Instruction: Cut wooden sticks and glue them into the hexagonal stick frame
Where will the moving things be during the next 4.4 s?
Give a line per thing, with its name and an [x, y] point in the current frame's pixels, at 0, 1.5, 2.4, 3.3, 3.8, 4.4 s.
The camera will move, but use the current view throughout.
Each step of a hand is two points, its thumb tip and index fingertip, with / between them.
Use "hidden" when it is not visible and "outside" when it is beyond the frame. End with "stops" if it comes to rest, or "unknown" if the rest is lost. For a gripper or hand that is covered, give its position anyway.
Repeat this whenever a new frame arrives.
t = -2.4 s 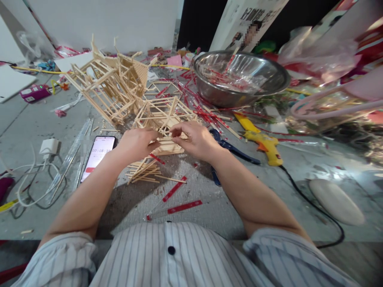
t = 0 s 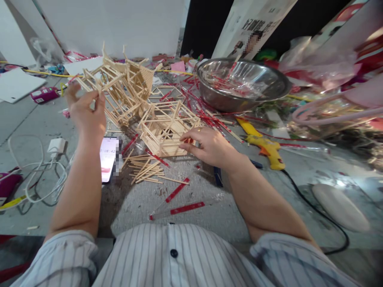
wooden stick pagoda model: [115, 89] hidden [116, 78] [114, 76] [110, 75] [109, 76]
right hand: [180, 146]/[180, 142] [175, 151]/[175, 148] [176, 151]/[175, 148] [176, 150]/[175, 148] [176, 151]/[176, 149] [134, 100]/[125, 99]

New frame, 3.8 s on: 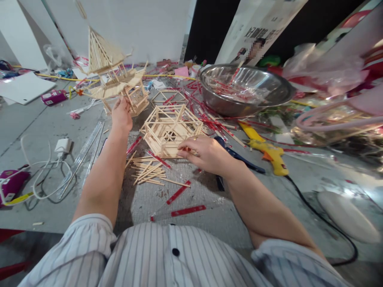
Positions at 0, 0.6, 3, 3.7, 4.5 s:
wooden stick pagoda model: [117, 80] [116, 80] [122, 85] [122, 88] [124, 90]
left hand: [122, 92]/[127, 103] [131, 101]/[133, 107] [98, 86]/[104, 93] [126, 103]/[133, 108] [188, 147]/[183, 154]
right hand: [178, 153]/[178, 151] [139, 104]/[130, 103] [195, 159]/[183, 148] [197, 161]/[184, 151] [194, 144]/[191, 146]

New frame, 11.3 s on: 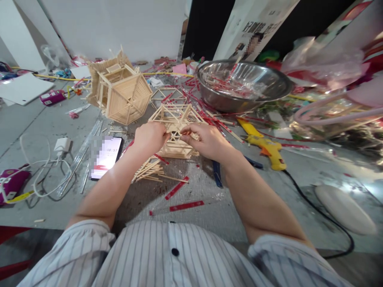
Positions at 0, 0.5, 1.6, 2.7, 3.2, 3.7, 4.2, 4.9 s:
hexagonal stick frame: [175, 131] [175, 131] [175, 131] [175, 131] [178, 129] [160, 123] [158, 122] [164, 124]
short wooden stick: [174, 133] [175, 133] [175, 132] [194, 136] [183, 165] [178, 166] stops
left hand: [167, 134]/[160, 138] [166, 135]/[161, 137] [166, 131]/[164, 137] [157, 130]/[159, 131] [170, 143]/[172, 135] [152, 133]/[144, 135] [152, 137]/[147, 138] [155, 140]/[153, 144]
right hand: [181, 138]/[180, 136] [180, 138]/[179, 138] [182, 137]/[180, 136] [199, 137]/[196, 137] [192, 158]/[191, 163] [215, 128]/[212, 126] [200, 128]/[193, 127] [194, 122]/[193, 120]

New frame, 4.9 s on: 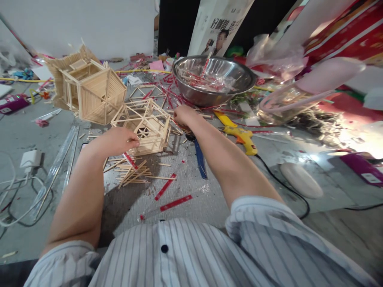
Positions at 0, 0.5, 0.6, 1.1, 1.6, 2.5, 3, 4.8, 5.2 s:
short wooden stick: hidden [179, 114] [182, 112] [142, 140] [140, 142] [141, 142] [141, 141] hidden hidden
left hand: [137, 143]/[136, 147] [137, 145]/[142, 144] [136, 145]/[143, 140] [130, 146]/[139, 142] [131, 146]/[139, 143] [131, 146]/[139, 144] [135, 147]/[139, 145] [138, 140]/[135, 143] [140, 137]/[139, 141]
right hand: [175, 120]/[174, 118] [179, 118]/[180, 117] [181, 116]/[182, 116] [149, 141]/[147, 144] [146, 142]/[143, 144] stops

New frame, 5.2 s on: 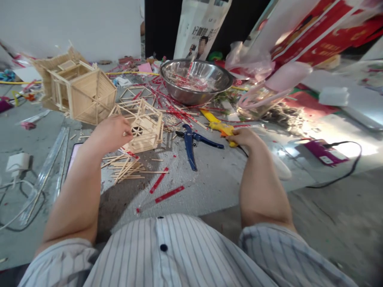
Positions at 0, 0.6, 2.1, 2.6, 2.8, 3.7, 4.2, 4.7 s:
yellow hot glue gun: [224, 132] [226, 93] [174, 116] [170, 122] stops
short wooden stick: hidden [123, 121] [130, 116] [131, 119] stops
left hand: [133, 135]/[132, 139] [124, 122]/[124, 123] [133, 112]/[128, 120] [133, 113]/[126, 122] [133, 113]/[127, 123] [136, 114]/[128, 123] stops
right hand: [225, 137]/[233, 141] [214, 113]/[219, 110] [166, 130]/[169, 121] [162, 138]/[168, 126] [163, 138]/[171, 123] [163, 136]/[174, 120] stops

